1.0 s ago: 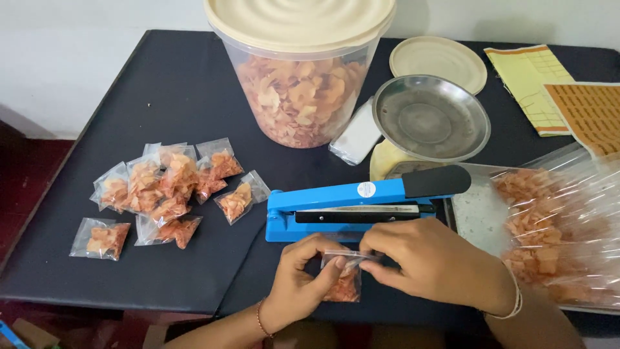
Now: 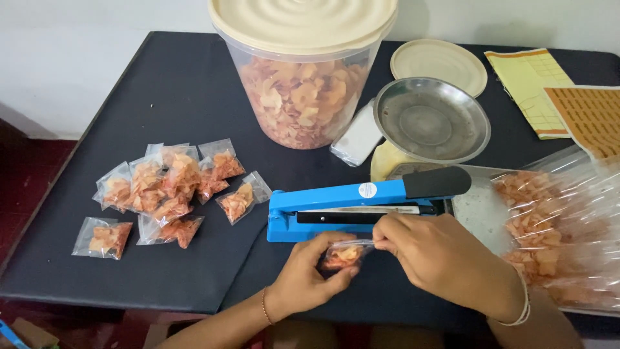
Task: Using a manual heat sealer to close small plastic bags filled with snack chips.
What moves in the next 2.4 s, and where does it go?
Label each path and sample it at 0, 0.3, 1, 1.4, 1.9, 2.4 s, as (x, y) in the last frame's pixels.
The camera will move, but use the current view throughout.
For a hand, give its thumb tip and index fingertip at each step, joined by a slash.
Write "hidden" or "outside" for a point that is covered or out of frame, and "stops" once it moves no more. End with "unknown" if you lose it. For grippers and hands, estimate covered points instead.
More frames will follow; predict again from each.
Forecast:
small clear bag of chips: (344, 256) (340, 249) (338, 247) (344, 252) (401, 249) (432, 245)
left hand: (355, 271)/(354, 240) (349, 260)/(353, 240) (349, 258)/(353, 245) (353, 265)/(359, 246) (358, 280)/(362, 254) (361, 273)/(350, 272)
right hand: (383, 242)/(391, 249) (379, 247)/(381, 236) (382, 237)/(384, 235) (382, 248)/(383, 239) (445, 257)/(445, 254) (480, 241)/(489, 216)

